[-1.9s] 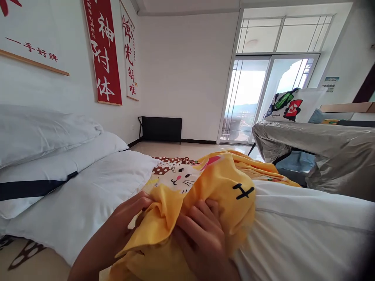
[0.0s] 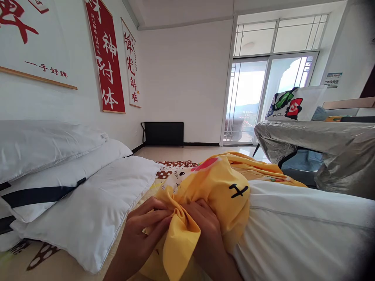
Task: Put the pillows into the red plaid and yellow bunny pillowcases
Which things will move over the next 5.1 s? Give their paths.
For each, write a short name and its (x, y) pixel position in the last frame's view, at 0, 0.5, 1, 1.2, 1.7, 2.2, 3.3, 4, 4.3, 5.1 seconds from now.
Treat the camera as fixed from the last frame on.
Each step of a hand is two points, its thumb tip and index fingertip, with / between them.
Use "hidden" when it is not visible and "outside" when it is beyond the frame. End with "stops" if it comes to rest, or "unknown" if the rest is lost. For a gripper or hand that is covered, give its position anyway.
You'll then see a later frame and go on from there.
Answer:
yellow bunny pillowcase: (196, 195) (185, 205) (191, 197) (192, 197) (185, 200) (173, 203) (161, 206) (160, 234) (158, 240) (156, 248)
left hand: (169, 219)/(180, 219) (143, 204)/(144, 206) (168, 223)/(170, 217) (164, 218)/(172, 214) (140, 208)/(141, 207) (120, 192)/(117, 196) (135, 199)/(131, 210) (115, 204)/(114, 214) (122, 209)/(126, 198) (72, 213)/(92, 196)
right hand: (179, 214)/(178, 219) (186, 209)/(183, 210) (185, 212)/(181, 211) (184, 212)/(179, 213) (179, 216)/(177, 215) (172, 232)/(170, 235) (165, 229)/(167, 236) (148, 200)/(155, 197) (146, 200)/(155, 202) (132, 196)/(141, 204)

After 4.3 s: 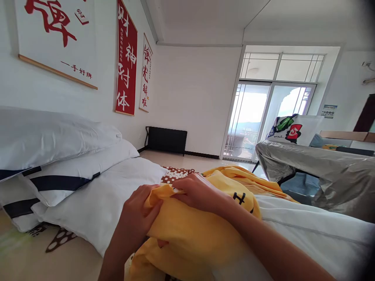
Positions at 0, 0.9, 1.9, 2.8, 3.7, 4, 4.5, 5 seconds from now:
yellow bunny pillowcase: (190, 226) (192, 231) (191, 237) (191, 224) (194, 233) (195, 232) (192, 227) (193, 228)
left hand: (160, 198)/(161, 191) (124, 196)/(133, 185) (139, 200)/(142, 197) (151, 197)/(152, 202) (159, 194)/(160, 193) (164, 193)/(164, 191) (156, 192)/(159, 187) (160, 195)/(161, 197)
right hand: (176, 194)/(185, 196) (168, 189)/(175, 196) (154, 205)/(150, 202) (179, 175)/(176, 173) (163, 199)/(151, 201) (163, 194)/(160, 192) (167, 184)/(169, 183) (166, 185)/(166, 185)

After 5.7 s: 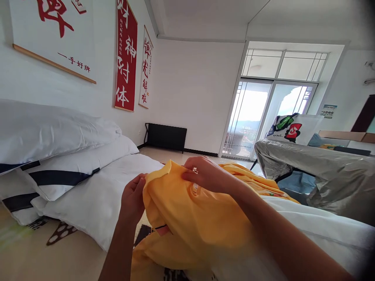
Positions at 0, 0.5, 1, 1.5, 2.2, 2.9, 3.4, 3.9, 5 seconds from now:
yellow bunny pillowcase: (196, 219) (194, 224) (199, 224) (197, 223) (194, 224) (197, 228) (195, 228) (194, 223) (202, 216)
left hand: (147, 177)/(149, 180) (148, 182)/(151, 181) (167, 188)/(166, 191) (159, 189)/(156, 178) (149, 190)/(148, 181) (149, 192)/(145, 181) (153, 190)/(147, 181) (159, 197)/(157, 194) (165, 183)/(170, 187)
right hand: (182, 176)/(184, 178) (175, 183)/(166, 178) (177, 178)/(172, 167) (177, 180)/(168, 172) (169, 176)/(166, 180) (164, 192)/(173, 196) (177, 182)/(176, 187) (181, 177)/(176, 172) (190, 162)/(186, 161)

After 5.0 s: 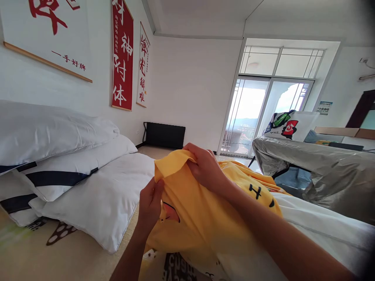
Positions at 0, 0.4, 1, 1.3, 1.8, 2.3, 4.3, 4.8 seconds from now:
yellow bunny pillowcase: (199, 212) (202, 212) (201, 215) (203, 226) (195, 230) (188, 219) (163, 188) (164, 201)
plain white pillow: (316, 233) (316, 233) (316, 233) (316, 233) (316, 233) (316, 233) (254, 222) (258, 253)
left hand: (163, 181)/(168, 185) (175, 200)/(176, 197) (172, 196)/(173, 191) (184, 207)/(183, 202) (164, 191)/(156, 190) (145, 182)/(140, 175) unknown
right hand: (187, 160)/(183, 159) (191, 156)/(187, 157) (191, 157)/(188, 156) (180, 173)/(176, 171) (164, 184)/(161, 188) (210, 196)/(218, 194) (265, 163)/(256, 154) (224, 210)/(221, 216)

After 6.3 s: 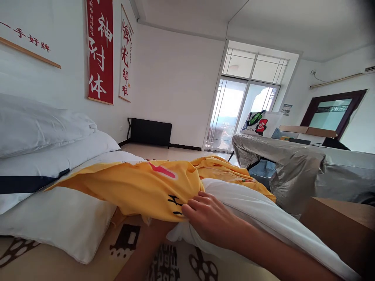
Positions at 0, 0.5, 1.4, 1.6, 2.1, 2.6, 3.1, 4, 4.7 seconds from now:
yellow bunny pillowcase: (146, 190) (145, 183) (145, 199) (146, 200) (148, 204) (148, 203) (148, 200) (142, 210) (138, 212)
right hand: (192, 211)/(189, 216) (191, 189)/(189, 191) (187, 185)/(183, 184) (177, 178)/(173, 170) (170, 184)/(171, 181) (174, 183)/(177, 189) (171, 184)/(179, 190) (156, 177)/(160, 185) (155, 182)/(158, 190)

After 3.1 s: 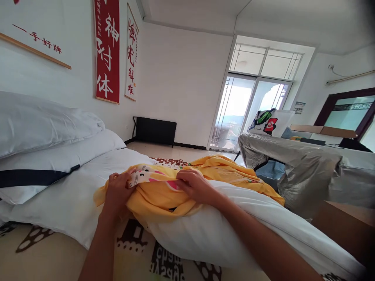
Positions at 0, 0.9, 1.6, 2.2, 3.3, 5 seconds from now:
yellow bunny pillowcase: (154, 197) (147, 206) (144, 207) (144, 206) (147, 209) (146, 215)
left hand: (133, 180)/(136, 170) (126, 196)/(133, 182) (121, 190)/(126, 187) (122, 188)/(125, 192) (124, 196)/(134, 192) (137, 220)/(138, 219)
right hand: (176, 181)/(184, 187) (162, 175)/(165, 182) (160, 179)/(163, 186) (160, 189)/(161, 191) (156, 207)/(161, 211) (164, 244)/(167, 254)

